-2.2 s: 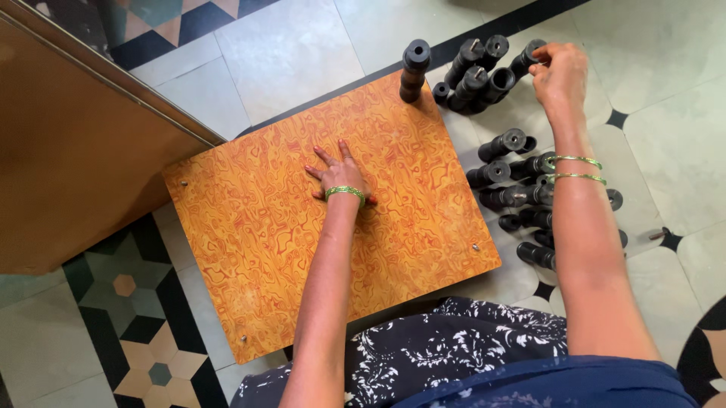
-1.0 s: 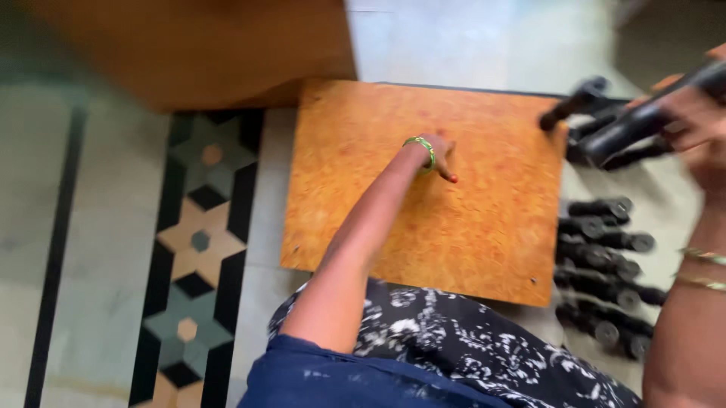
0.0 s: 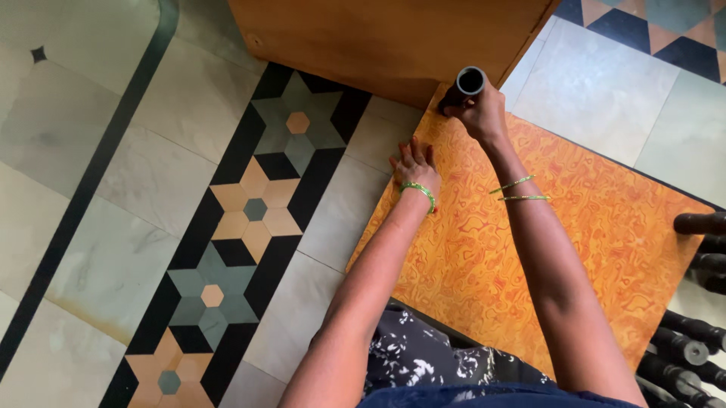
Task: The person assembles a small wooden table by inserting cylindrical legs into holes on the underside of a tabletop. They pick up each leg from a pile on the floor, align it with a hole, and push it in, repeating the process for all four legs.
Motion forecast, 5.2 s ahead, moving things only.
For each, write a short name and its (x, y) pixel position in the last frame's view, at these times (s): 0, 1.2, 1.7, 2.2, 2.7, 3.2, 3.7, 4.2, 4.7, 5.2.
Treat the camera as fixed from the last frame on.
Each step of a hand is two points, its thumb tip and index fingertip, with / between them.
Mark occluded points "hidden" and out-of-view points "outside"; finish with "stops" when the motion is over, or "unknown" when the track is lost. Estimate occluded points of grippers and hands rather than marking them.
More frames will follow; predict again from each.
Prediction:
right hand: (447, 109)/(461, 88) (467, 94)/(476, 64) (465, 97)/(468, 68) (465, 101)/(475, 67) (455, 101)/(472, 69) (456, 110)/(476, 76) (452, 107)/(470, 75) (458, 104)/(470, 73) (458, 108)/(471, 70) (466, 104)/(470, 78)

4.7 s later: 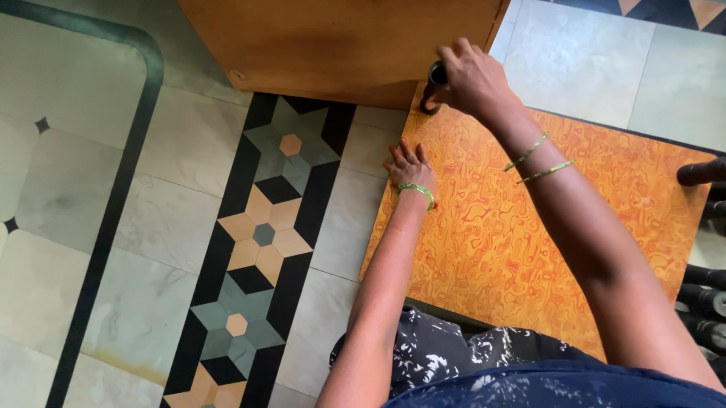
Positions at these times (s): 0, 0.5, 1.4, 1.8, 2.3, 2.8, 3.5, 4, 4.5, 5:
black hollow table leg: (433, 87) (434, 95) (436, 91) (444, 102) (444, 102) (444, 102) (444, 102) (444, 102) (437, 87) (432, 87)
small black leg cap: hidden hidden hidden hidden (716, 184) (708, 182) (699, 180) (647, 192) (469, 77) (447, 69)
left hand: (433, 209)/(416, 144) (436, 211)/(419, 145) (435, 207)/(417, 142) (424, 191)/(405, 139) (525, 243)/(547, 182) (528, 251)/(553, 191) (537, 256)/(563, 193) (534, 168)/(526, 155) (452, 84)/(431, 55) (448, 82)/(437, 55)
right hand: (436, 102)/(441, 63) (443, 96)/(442, 70) (431, 92)/(445, 67) (537, 142)/(573, 93) outside (679, 177)/(681, 172) (678, 181)/(684, 175) (633, 184)/(634, 172) (464, 87)/(475, 50) (457, 83)/(471, 40)

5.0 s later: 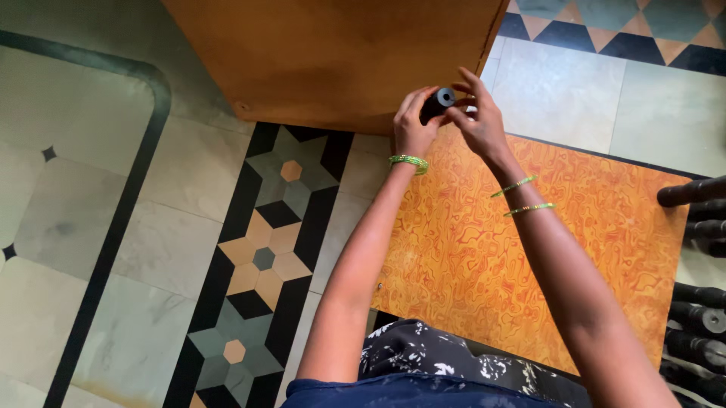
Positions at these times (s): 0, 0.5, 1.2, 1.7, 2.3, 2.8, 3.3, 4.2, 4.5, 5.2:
left hand: (443, 111)/(433, 88) (444, 100)/(441, 74) (436, 108)/(439, 80) (445, 104)/(438, 82) (439, 105)/(439, 76) (435, 109)/(440, 83) (435, 113)/(445, 83) (445, 111)/(419, 70) (435, 103)/(423, 67) (442, 104)/(427, 74)
right hand: (451, 113)/(462, 75) (448, 188)/(463, 132) (446, 192)/(460, 135) (445, 194)/(460, 136) (445, 194)/(461, 138) (445, 194)/(461, 136) (446, 193)/(461, 137) (452, 187)/(462, 138) (449, 192)/(463, 138) (449, 193)/(462, 138)

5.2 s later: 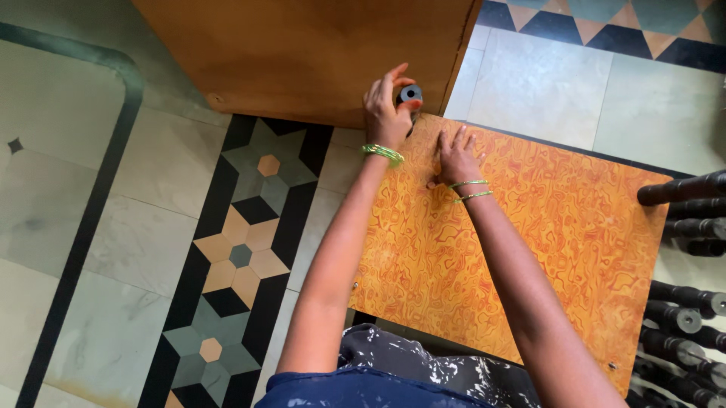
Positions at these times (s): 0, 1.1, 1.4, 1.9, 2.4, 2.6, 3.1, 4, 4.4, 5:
small black leg cap: (411, 95) (412, 99) (412, 99) (409, 100) (415, 107) (414, 112) (402, 114) stops
black hollow table leg: (673, 317) (673, 317) (673, 317) (673, 317) (673, 317) (673, 317) (673, 317) (673, 317) (654, 297) (695, 293)
left hand: (421, 98)/(405, 66) (423, 107)/(409, 71) (421, 103)/(407, 77) (420, 103)/(408, 79) (421, 105)/(409, 80) (414, 106)/(405, 84) (460, 147)/(424, 122) (485, 296)/(495, 228) unknown
right hand: (431, 187)/(444, 131) (431, 182)/(445, 130) (431, 184)/(445, 131) (429, 188)/(444, 132) (429, 187)/(436, 143) (443, 221)/(443, 177) (494, 289)/(487, 270) (686, 302)/(701, 278) (640, 299)/(670, 281) (683, 292)/(711, 282)

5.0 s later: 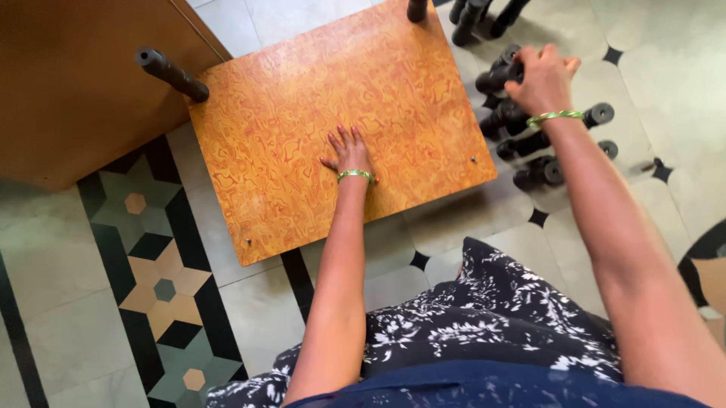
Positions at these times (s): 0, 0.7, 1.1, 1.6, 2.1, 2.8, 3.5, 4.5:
black hollow table leg: (500, 77) (475, 112) (507, 140) (499, 159) (487, 163) stops
left hand: (377, 182)/(351, 127) (454, 102)/(457, 105) (485, 139)/(486, 106) (432, 180)/(421, 144) (412, 194)/(408, 145) (410, 193)/(409, 148) (414, 194)/(410, 147) (411, 188)/(408, 145)
right hand: (508, 85)/(518, 63) (505, 120)/(509, 85) (519, 151)/(537, 101) (505, 151)/(499, 121) (497, 148)/(478, 134) (490, 160)/(469, 133) (486, 166)/(487, 120) (491, 153)/(481, 132)

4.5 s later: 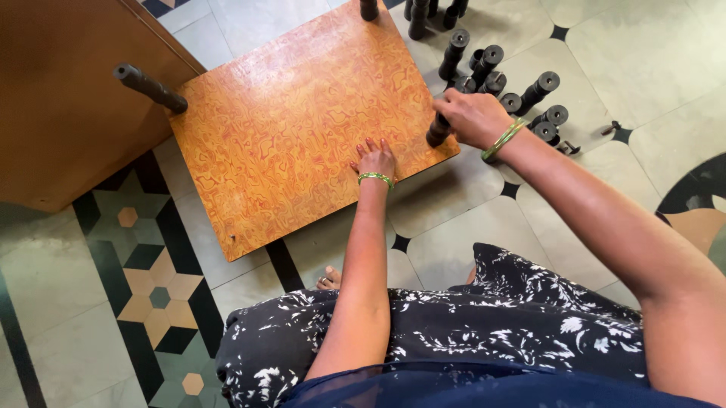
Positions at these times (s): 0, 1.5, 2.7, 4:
right hand: (450, 123)/(438, 105) (443, 139)/(443, 98) (456, 124)/(436, 107) (450, 140)/(437, 96)

